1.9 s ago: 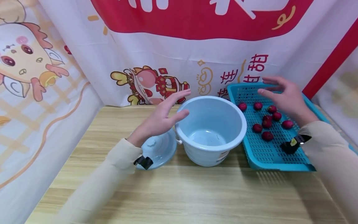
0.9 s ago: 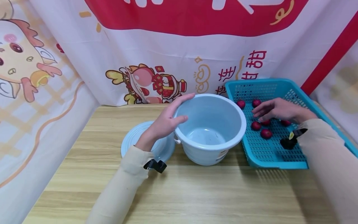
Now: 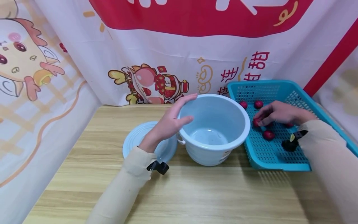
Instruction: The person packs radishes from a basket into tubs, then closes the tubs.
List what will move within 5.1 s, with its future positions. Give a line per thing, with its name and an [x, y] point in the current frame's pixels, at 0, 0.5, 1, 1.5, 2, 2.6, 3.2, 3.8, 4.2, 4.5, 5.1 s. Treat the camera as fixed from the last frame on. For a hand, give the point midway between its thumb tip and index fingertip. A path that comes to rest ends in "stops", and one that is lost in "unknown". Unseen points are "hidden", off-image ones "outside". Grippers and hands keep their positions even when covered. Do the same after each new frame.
red radish: [257, 123] [253, 98] [218, 92] [208, 105] [209, 110] [209, 112] [212, 134] stops
right hand: [252, 120] [250, 95] [215, 92] [206, 106] [206, 111] [205, 113] [206, 111] [206, 111] [206, 110] [207, 109] [247, 97]

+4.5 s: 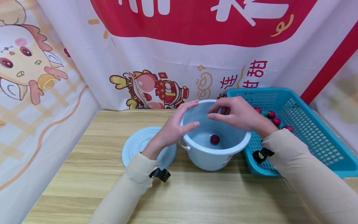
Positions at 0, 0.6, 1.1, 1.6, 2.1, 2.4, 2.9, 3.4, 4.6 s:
red radish: [266, 129] [266, 129] [266, 129] [266, 129] [265, 129] [266, 130] [266, 131] [267, 125] [249, 95]
right hand: [207, 115] [246, 103] [264, 119] [266, 124] [263, 127] [262, 128] [263, 129] [263, 124] [247, 93]

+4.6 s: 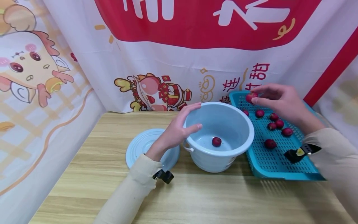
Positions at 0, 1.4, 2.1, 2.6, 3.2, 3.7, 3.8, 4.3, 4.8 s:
red radish: [251, 98] [216, 117] [216, 126] [225, 146] stops
right hand: [249, 96] [213, 117] [213, 118] [214, 119] [215, 116] [242, 104] [249, 104] [265, 111] [267, 121]

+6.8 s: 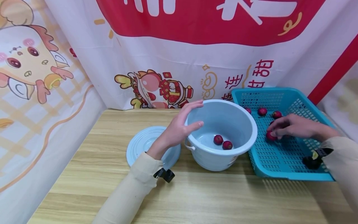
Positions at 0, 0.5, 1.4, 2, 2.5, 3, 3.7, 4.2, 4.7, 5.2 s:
red radish: [271, 135] [271, 134] [271, 132] [271, 132] [271, 132] [271, 134] [262, 97] [224, 113] [220, 119] [221, 131]
right hand: [266, 132] [267, 131] [267, 129] [266, 129] [267, 129] [267, 129] [258, 95] [221, 111] [216, 119] [217, 118]

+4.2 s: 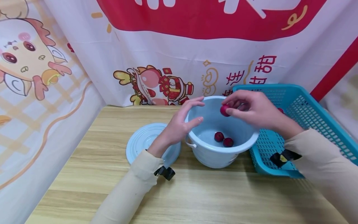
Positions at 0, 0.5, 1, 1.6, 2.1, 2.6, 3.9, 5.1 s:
red radish: [225, 110] [221, 116] [222, 129] [222, 144] [222, 144] hidden hidden hidden
right hand: [222, 108] [217, 116] [218, 115] [220, 113] [253, 98] [269, 107] [265, 118] [265, 120]

